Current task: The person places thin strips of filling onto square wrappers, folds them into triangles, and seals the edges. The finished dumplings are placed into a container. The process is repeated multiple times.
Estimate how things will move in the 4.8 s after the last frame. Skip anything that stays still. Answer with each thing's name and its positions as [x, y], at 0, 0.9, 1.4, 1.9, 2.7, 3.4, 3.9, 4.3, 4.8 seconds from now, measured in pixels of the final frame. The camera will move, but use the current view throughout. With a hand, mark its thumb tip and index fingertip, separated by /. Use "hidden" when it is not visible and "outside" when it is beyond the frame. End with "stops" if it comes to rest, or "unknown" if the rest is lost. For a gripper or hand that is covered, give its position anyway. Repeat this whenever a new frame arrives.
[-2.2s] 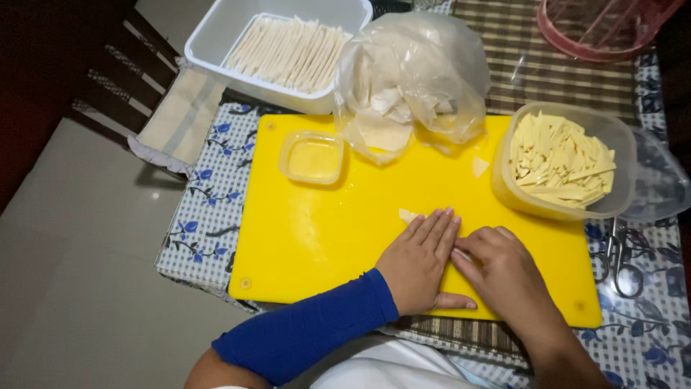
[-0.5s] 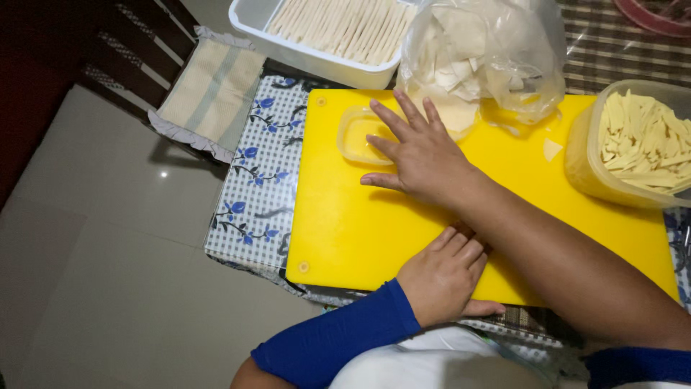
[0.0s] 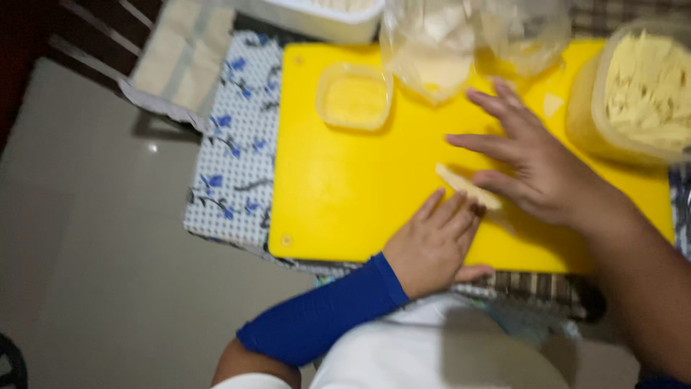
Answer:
thin rolled wrapper with cheese filling: [468, 187] [473, 195] [477, 185] [483, 194] [500, 168] [514, 150] [523, 159] [532, 155] outside
left hand: [490, 271]/[476, 206] [489, 267]/[475, 203] [493, 266]/[482, 200] [501, 270]/[491, 188] [536, 228]/[533, 136] [570, 196]/[560, 92] [484, 160]/[516, 118] [507, 147]/[508, 140] outside
right hand: [469, 181]/[453, 138] [524, 280]/[507, 210] [479, 231]/[471, 158] [608, 262]/[588, 185] [629, 261]/[593, 198] [619, 251]/[592, 199] [619, 256]/[593, 207] [600, 237]/[588, 204] [568, 186]/[562, 185]

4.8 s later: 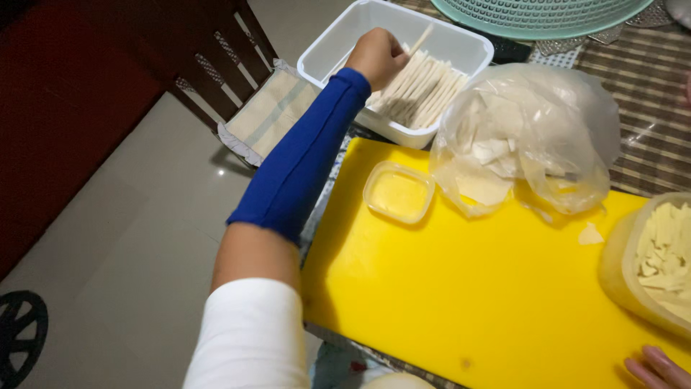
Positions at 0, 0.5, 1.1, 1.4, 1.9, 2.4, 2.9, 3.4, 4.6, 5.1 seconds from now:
fan-shaped pastry wrapper: hidden hidden hidden hidden hidden [490, 173] [546, 318] [502, 300] [495, 320] [499, 311]
pale pastry wrapper sheets: hidden hidden hidden hidden hidden [483, 168] [540, 317] [535, 308] [528, 235] [528, 235]
left hand: [406, 57]/[399, 57] [388, 65]/[383, 62] [394, 60]/[388, 56] [454, 99]/[448, 89] [505, 121]/[508, 113] [516, 146]/[511, 142] [532, 299]/[543, 306] [495, 277]/[496, 279] [493, 383]/[505, 364] [529, 354]/[535, 337]
right hand: [610, 328]/[605, 324] [612, 338]/[608, 335] [631, 357]/[633, 349] [637, 373]/[636, 362] [621, 381]/[629, 363] [619, 384]/[630, 369] [530, 355]/[559, 296] [564, 315]/[556, 302] outside [634, 345]/[662, 320]

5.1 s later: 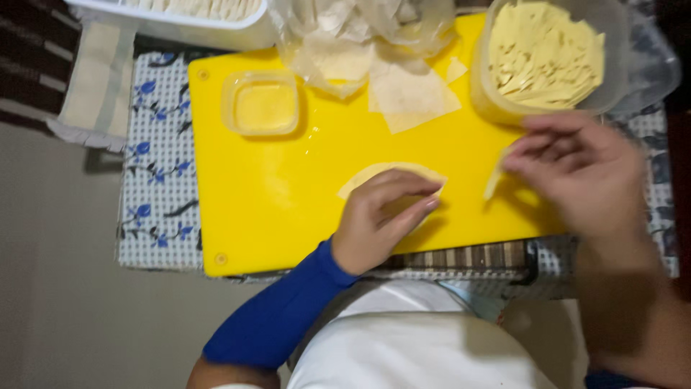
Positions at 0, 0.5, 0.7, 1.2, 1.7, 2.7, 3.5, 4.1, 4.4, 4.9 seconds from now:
fan-shaped pastry wrapper: [393, 184] [393, 184] [393, 184] [393, 184] [385, 181] stops
thin cheese strip: [496, 176] [439, 204] [461, 201] [454, 174] [457, 183] stops
left hand: [429, 208]/[431, 190] [432, 196]/[436, 188] [413, 187]/[417, 182] [413, 224]/[412, 205] [392, 218]/[390, 210] [388, 228]/[393, 215] [388, 228]/[394, 217] [392, 226]/[390, 220] [394, 225]/[390, 216] [392, 231]/[393, 221]
right hand: [515, 156]/[530, 121] [456, 204]/[461, 174] [478, 196]/[487, 174] [476, 199]/[474, 182] [412, 232]/[411, 212] [412, 215]/[417, 205] [414, 223]/[409, 210] [410, 227]/[411, 213] stops

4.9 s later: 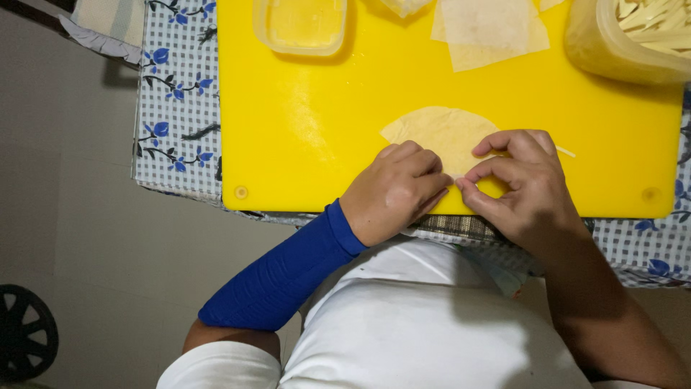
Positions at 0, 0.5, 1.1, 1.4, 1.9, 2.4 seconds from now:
left hand: [442, 196]/[446, 184] [445, 188]/[443, 181] [446, 192]/[450, 171] [452, 239]/[456, 176] [460, 237]/[455, 174] [473, 247]/[452, 162]
right hand: [465, 189]/[474, 177] [461, 191]/[464, 175] [460, 193]/[463, 177] [460, 196]/[463, 176] [469, 189]/[471, 170] [504, 182]/[509, 157]

